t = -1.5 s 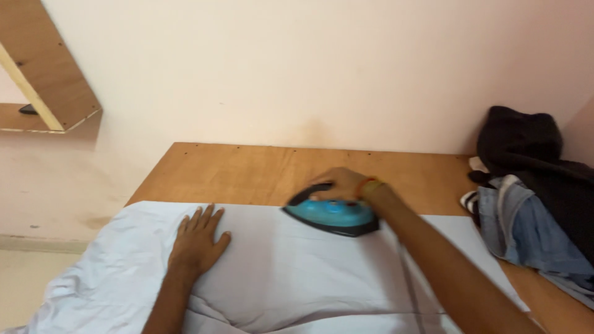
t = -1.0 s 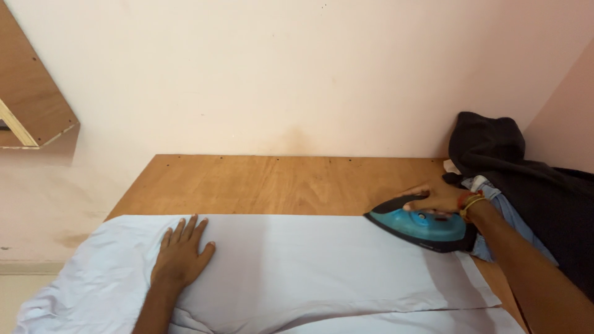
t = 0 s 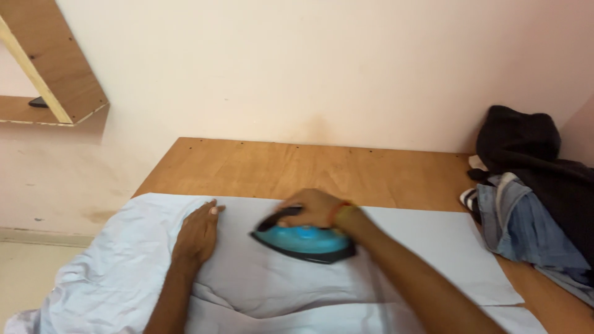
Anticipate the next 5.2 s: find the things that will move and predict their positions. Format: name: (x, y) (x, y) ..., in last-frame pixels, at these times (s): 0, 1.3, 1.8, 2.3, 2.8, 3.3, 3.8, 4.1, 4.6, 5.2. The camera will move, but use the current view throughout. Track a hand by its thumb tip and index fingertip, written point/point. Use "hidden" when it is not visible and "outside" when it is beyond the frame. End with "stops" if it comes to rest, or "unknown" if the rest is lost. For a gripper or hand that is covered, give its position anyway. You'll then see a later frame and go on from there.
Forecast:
teal and black iron: (304, 239) (270, 267) (461, 264) (411, 257) (281, 231) (279, 239) (431, 236) (445, 239) (343, 242) (369, 261)
left hand: (212, 210)/(219, 204) (217, 212)/(224, 209) (228, 216)/(227, 208) (234, 219)/(227, 205) (231, 217)/(224, 203) (225, 214)/(218, 200) (229, 218)/(221, 203) (231, 219)/(222, 202) stops
right hand: (284, 225)/(280, 214) (247, 263)/(239, 246) (443, 251)/(430, 232) (394, 247)/(383, 229) (259, 213)/(256, 202) (258, 225)/(254, 211) (408, 210)/(409, 196) (426, 213)/(430, 201) (327, 217)/(322, 201) (351, 227)/(344, 215)

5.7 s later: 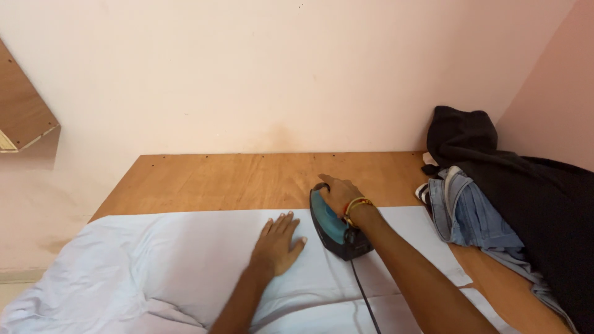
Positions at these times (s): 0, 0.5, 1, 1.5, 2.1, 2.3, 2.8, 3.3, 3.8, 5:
teal and black iron: (337, 225) (364, 262) (370, 237) (394, 226) (423, 229) (419, 221) (424, 248) (415, 226) (389, 238) (364, 218)
left hand: (302, 242)/(295, 220) (303, 245)/(295, 220) (304, 243)/(296, 218) (304, 243)/(295, 219) (304, 241)/(295, 217) (303, 242)/(295, 218) (268, 234)/(264, 218) (156, 253)/(147, 232) stops
right hand: (323, 190)/(322, 180) (349, 220)/(349, 209) (358, 199)/(357, 192) (383, 191)/(382, 183) (413, 194)/(410, 186) (411, 186)/(409, 181) (410, 213)/(404, 200) (398, 191)/(412, 197) (366, 210)/(374, 207) (345, 197)/(344, 186)

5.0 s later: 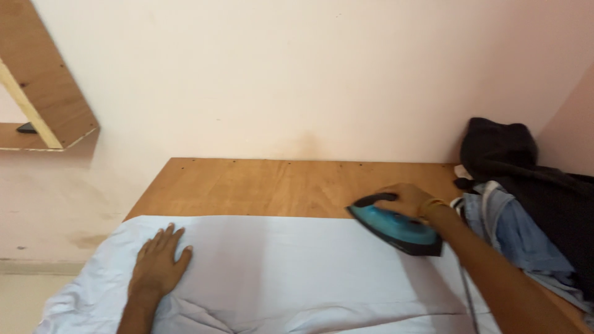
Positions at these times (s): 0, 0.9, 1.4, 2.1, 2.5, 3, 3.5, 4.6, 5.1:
teal and black iron: (396, 228) (276, 246) (241, 219) (420, 230) (392, 240) (237, 245) (290, 267) (259, 263) (238, 217)
right hand: (378, 206)/(376, 194) (252, 232)/(253, 221) (215, 207)/(220, 196) (397, 213)/(401, 198) (370, 226)/(366, 215) (210, 228)/(221, 217) (263, 253)/(268, 241) (232, 249)/(244, 235) (214, 203)/(228, 191)

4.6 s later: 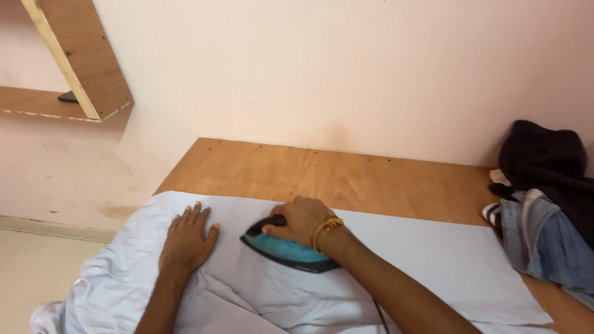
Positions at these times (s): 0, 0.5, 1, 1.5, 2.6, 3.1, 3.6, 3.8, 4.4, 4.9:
teal and black iron: (291, 249) (269, 201) (356, 208) (479, 231) (307, 209) (383, 209) (468, 256) (415, 254) (281, 212) (397, 247)
right hand: (266, 231)/(277, 220) (248, 185)/(260, 175) (336, 188)/(346, 179) (459, 198)/(473, 198) (286, 184)/(301, 183) (365, 181)/(377, 179) (444, 231)/(450, 223) (392, 235)/(395, 223) (257, 195)/(271, 189) (376, 230)/(377, 218)

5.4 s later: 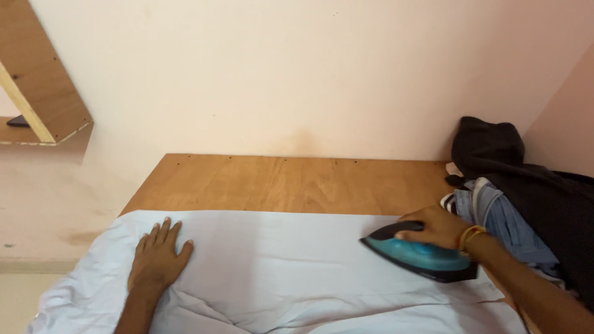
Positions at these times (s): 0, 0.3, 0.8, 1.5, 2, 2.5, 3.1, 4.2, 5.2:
teal and black iron: (420, 254) (309, 259) (190, 233) (196, 230) (183, 251) (181, 217) (170, 270) (142, 253) (374, 219)
left hand: (190, 243)/(177, 221) (188, 245)/(175, 224) (164, 236)/(141, 222) (160, 240)/(139, 231) (118, 270)/(101, 251) (96, 276)/(93, 257) (95, 274)/(91, 255) (87, 270)/(79, 252) (86, 269)/(80, 258)
right hand: (396, 236)/(399, 226) (287, 245)/(296, 235) (166, 218)/(182, 208) (175, 209)/(195, 203) (162, 239)/(178, 228) (161, 205)/(179, 197) (154, 264)/(168, 250) (120, 246)/(137, 230) (360, 202)/(374, 201)

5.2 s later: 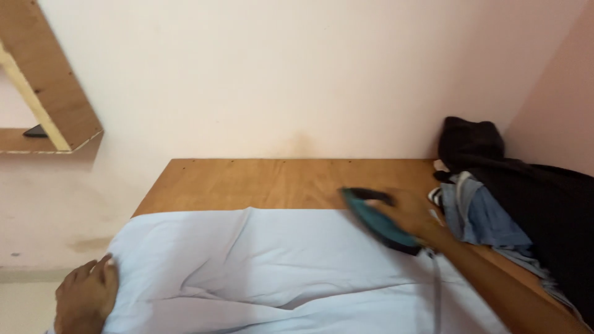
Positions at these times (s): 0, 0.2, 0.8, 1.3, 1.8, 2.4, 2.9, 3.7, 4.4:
teal and black iron: (383, 222) (516, 241) outside outside outside stops
light blue drawstring pants: (269, 288) (269, 288) (269, 288) (269, 288) (285, 295) (289, 248) (305, 243) (308, 253) (314, 257)
left hand: (113, 265)/(108, 255) (131, 262)/(124, 251) (171, 306)/(164, 280) outside/(160, 302) (180, 318)/(177, 279) (236, 230)/(229, 206) (229, 214)/(230, 201) (231, 311)/(210, 277) (208, 327)/(190, 298)
right hand: (371, 206)/(384, 206) (524, 244)/(522, 251) outside outside (426, 295)/(428, 260) (431, 223)/(434, 202) (449, 202)/(446, 185) (462, 267)/(461, 241) (538, 325)/(546, 293)

